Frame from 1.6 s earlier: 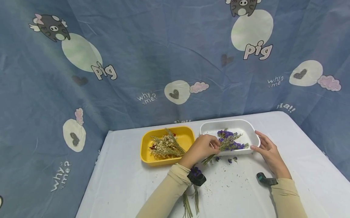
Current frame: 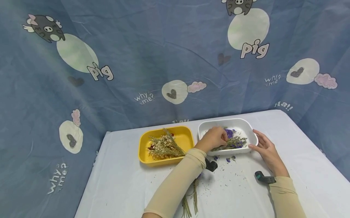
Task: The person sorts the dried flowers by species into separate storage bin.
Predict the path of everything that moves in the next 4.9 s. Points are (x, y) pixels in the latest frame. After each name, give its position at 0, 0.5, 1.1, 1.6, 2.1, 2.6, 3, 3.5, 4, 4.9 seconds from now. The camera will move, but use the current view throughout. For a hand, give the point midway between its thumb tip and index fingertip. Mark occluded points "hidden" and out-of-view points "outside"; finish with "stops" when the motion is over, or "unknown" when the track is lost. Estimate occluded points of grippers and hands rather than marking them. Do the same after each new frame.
purple dried flower bunch: (184, 200) (184, 200) (184, 200) (184, 200) (184, 200) (184, 200) (184, 200) (184, 200) (178, 184) (174, 181)
left hand: (221, 143) (221, 143) (213, 138) (203, 136) (196, 140) (186, 155) (177, 168) (172, 180) (175, 190) (170, 187)

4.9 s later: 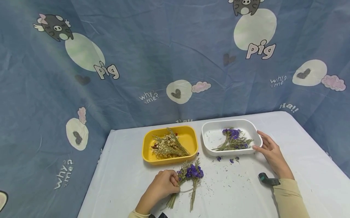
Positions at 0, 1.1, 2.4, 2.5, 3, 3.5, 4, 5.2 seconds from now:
purple dried flower bunch: (181, 178) (182, 173) (184, 166) (184, 166) (187, 163) (193, 157) (201, 149) (216, 135)
purple dried flower bunch with twine: (196, 179) (195, 178) (205, 192) stops
left hand: (173, 186) (176, 178) (176, 173) (176, 172) (180, 170) (187, 162) (194, 154) (208, 140)

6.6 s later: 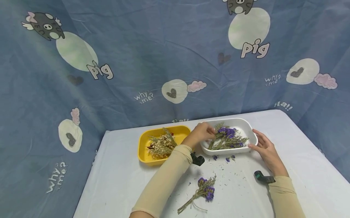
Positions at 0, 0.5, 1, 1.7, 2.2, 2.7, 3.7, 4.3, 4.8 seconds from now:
purple dried flower bunch with twine: (202, 191) (202, 191) (202, 191) (202, 191) (202, 191) (202, 191) (202, 189) (201, 184) (203, 178)
left hand: (210, 135) (206, 138) (199, 150) (192, 177) (192, 193) (192, 194) (192, 191) (192, 187) (194, 181)

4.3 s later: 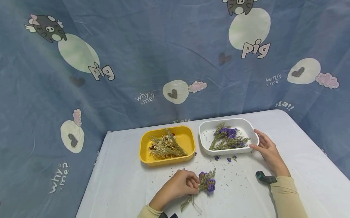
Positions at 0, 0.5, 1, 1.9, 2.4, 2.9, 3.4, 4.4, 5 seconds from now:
purple dried flower bunch with twine: (203, 185) (204, 178) (206, 168) (213, 151) (219, 143) (223, 138) stops
left hand: (194, 187) (195, 181) (198, 171) (205, 153) (210, 146) (215, 139) (219, 136) (214, 134) (201, 135)

